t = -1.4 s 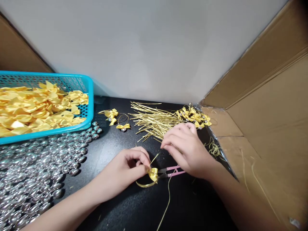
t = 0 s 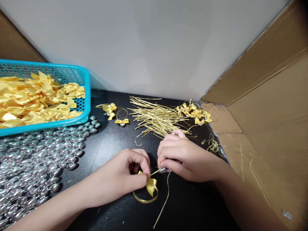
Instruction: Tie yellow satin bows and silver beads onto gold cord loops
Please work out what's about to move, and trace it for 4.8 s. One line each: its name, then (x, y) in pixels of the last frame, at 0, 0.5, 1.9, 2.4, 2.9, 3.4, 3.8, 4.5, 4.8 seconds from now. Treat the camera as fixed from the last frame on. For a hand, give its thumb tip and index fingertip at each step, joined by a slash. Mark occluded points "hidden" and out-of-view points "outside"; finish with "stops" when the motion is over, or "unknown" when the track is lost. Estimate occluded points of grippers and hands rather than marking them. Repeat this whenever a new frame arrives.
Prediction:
yellow satin bow with gold loop, tie and silver bead: (150, 185) (150, 185) (149, 185) (150, 183) (153, 182) (155, 181) (155, 179) (150, 161) (148, 157)
left hand: (146, 179)/(146, 185) (148, 178)/(147, 185) (146, 178)/(147, 185) (146, 178)/(147, 183) (149, 177)/(152, 181) (156, 179)/(155, 178) (160, 176)/(156, 184) (149, 163)/(149, 167) (145, 158)/(146, 161)
right hand: (163, 163)/(164, 171) (164, 169)/(164, 176) (165, 170)/(167, 175) (168, 167)/(170, 172) (166, 159)/(168, 166) (164, 166)/(165, 175) (161, 157)/(161, 161) (156, 153)/(156, 156) (154, 151)/(155, 154)

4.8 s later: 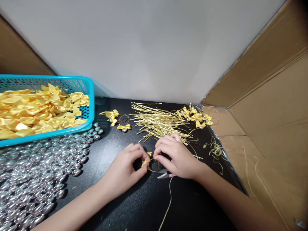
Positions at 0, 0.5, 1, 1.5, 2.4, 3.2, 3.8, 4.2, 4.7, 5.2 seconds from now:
left hand: (147, 163)/(148, 166) (150, 160)/(151, 161) (150, 158)/(152, 157) (148, 158)/(152, 159) (148, 159)/(150, 165) (148, 157)/(149, 165) (151, 158)/(155, 156) (150, 159)/(154, 160) (150, 161)/(151, 164) (148, 159)/(149, 164)
right hand: (155, 156)/(156, 159) (155, 154)/(154, 157) (153, 154)/(153, 158) (158, 151)/(157, 150) (156, 154)/(154, 155) (155, 155)/(155, 157) (156, 153)/(156, 158) (154, 156)/(155, 158) (154, 158)/(152, 160) (153, 159)/(153, 158)

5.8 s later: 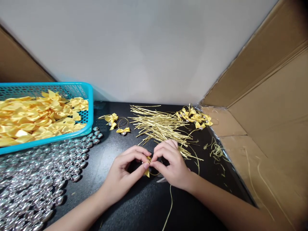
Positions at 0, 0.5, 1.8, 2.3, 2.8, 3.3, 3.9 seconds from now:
yellow satin bow with gold loop, tie and silver bead: (148, 166) (147, 165) (145, 160) stops
left hand: (147, 163)/(149, 168) (146, 160)/(149, 165) (146, 162)/(146, 162) (145, 161)/(147, 163) (145, 162)/(145, 164) (145, 163)/(145, 167) (145, 162)/(144, 164)

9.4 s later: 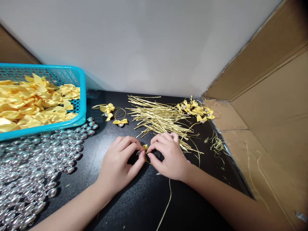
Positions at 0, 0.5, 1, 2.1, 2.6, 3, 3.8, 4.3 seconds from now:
left hand: (142, 152)/(143, 154) (144, 155)/(142, 158) (145, 157)/(145, 158) (146, 154)/(145, 155) (146, 152)/(143, 155) stops

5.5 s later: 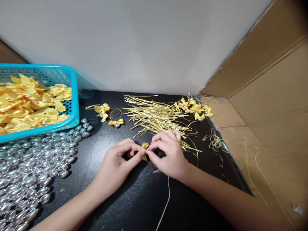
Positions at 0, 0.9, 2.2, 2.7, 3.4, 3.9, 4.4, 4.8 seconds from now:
left hand: (144, 151)/(145, 156) (141, 150)/(142, 155) (143, 156)/(145, 156) stops
right hand: (148, 148)/(150, 153) (147, 150)/(149, 151) (147, 151)/(150, 153) (148, 157)/(151, 153) (150, 150)/(151, 154) stops

